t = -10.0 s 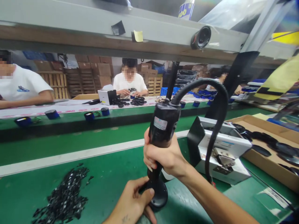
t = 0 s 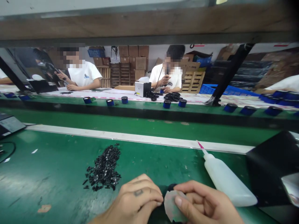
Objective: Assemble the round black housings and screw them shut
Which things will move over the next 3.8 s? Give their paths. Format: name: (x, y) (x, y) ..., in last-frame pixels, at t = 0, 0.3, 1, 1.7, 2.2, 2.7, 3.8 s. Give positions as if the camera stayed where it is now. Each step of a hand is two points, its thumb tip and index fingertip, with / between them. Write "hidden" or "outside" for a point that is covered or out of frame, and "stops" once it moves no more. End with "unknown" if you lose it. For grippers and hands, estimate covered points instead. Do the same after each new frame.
round black housing: (164, 205) (170, 213) (179, 206) (180, 198) (176, 197) (174, 195) (180, 197)
thin gray round plate: hidden (176, 197) (184, 185) (182, 196) (179, 194) (177, 192) (182, 195)
left hand: (159, 196)/(168, 204) (161, 187)/(168, 196) (172, 192)/(174, 178) (182, 185)/(181, 181) (180, 186)/(181, 179) (182, 185)/(186, 185) (183, 190)/(179, 177)

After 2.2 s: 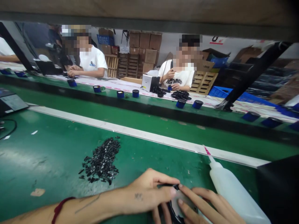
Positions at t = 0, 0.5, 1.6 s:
left hand: (185, 195)/(183, 184) (186, 193)/(188, 192) (186, 198)/(180, 181)

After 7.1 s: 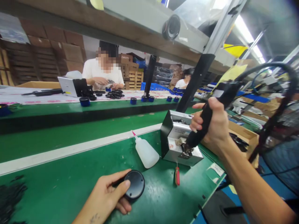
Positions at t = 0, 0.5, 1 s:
black electric screwdriver: (210, 116) (173, 129) (161, 136)
right hand: (210, 96)/(198, 108) (172, 119)/(154, 131) (139, 142)/(141, 149)

